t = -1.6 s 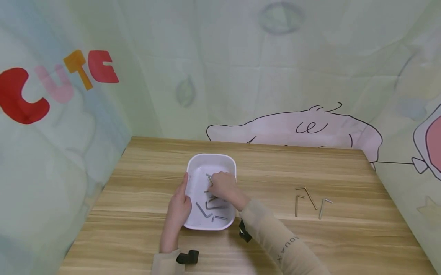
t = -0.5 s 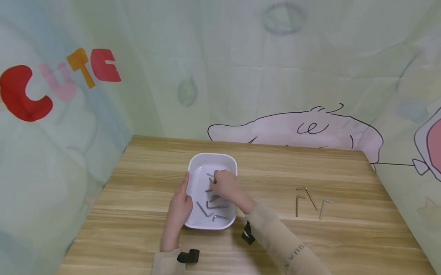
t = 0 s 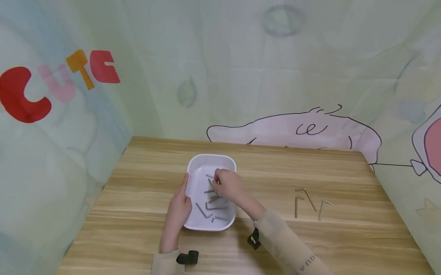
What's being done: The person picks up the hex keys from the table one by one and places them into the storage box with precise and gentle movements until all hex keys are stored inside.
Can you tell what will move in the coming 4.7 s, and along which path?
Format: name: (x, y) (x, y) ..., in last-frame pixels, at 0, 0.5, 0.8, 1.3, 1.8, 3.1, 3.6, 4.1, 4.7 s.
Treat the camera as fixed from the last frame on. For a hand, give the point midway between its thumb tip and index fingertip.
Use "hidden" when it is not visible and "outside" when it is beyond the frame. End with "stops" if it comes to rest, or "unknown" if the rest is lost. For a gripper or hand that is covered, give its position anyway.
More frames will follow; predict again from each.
right hand: (208, 181) (218, 180) (226, 181) (245, 185) (269, 191) (311, 201) (313, 206) stops

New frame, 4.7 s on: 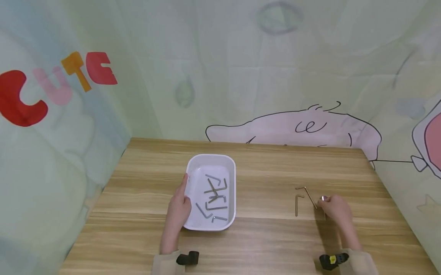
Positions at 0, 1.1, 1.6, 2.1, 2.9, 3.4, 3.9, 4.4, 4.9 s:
shiny silver hex key: (324, 206) (319, 197) (306, 188) (292, 183) (268, 177) (252, 173) (233, 172) (216, 176) (203, 185)
right hand: (313, 205) (309, 191) (295, 186) (283, 183) (258, 178) (244, 176) (226, 175) (211, 180) (198, 187)

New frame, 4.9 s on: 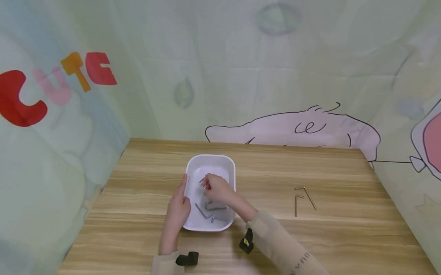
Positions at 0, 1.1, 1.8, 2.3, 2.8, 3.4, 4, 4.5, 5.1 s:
shiny silver hex key: (203, 186) (199, 197) stops
right hand: (198, 188) (195, 195) (195, 198) (202, 199) (210, 200) (230, 199) (250, 196) (270, 193) (287, 193)

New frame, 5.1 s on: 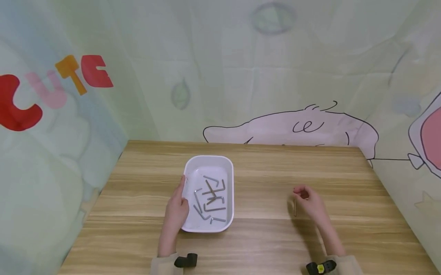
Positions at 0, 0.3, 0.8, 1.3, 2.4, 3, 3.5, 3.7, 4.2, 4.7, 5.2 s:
long bronze-toned hex key: (305, 194) (305, 194) (305, 194) (306, 193) (306, 193) (305, 192) (298, 190) (293, 190) (280, 188) (266, 183) (245, 180)
right hand: (285, 192) (290, 192) (294, 190) (295, 190) (298, 193) (297, 194) (287, 191) (283, 191) (271, 189) (258, 184) (238, 180)

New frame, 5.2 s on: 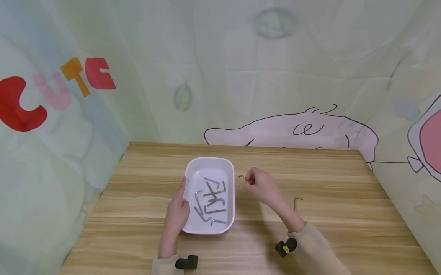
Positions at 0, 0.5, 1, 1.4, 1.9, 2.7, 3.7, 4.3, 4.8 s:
long bronze-toned hex key: (246, 181) (228, 179) (219, 182) (215, 184) (214, 187) stops
right hand: (238, 182) (220, 181) (212, 183) (210, 183) (210, 182) (207, 184) (209, 189) (219, 187) (225, 188)

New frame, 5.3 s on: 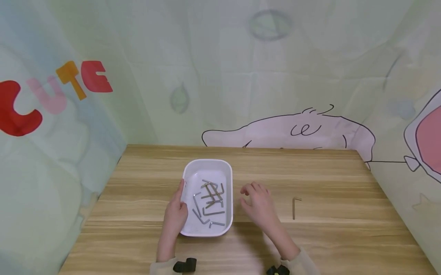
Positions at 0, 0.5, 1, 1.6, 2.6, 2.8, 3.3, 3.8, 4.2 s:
bronze-toned hex key: (294, 207) (294, 207) (294, 207) hidden (295, 208) (294, 208) (294, 203) (289, 204) (279, 204)
right hand: (232, 195) (248, 197) (261, 197) (274, 199) (285, 203) (285, 204) (286, 208) (281, 209) (273, 210)

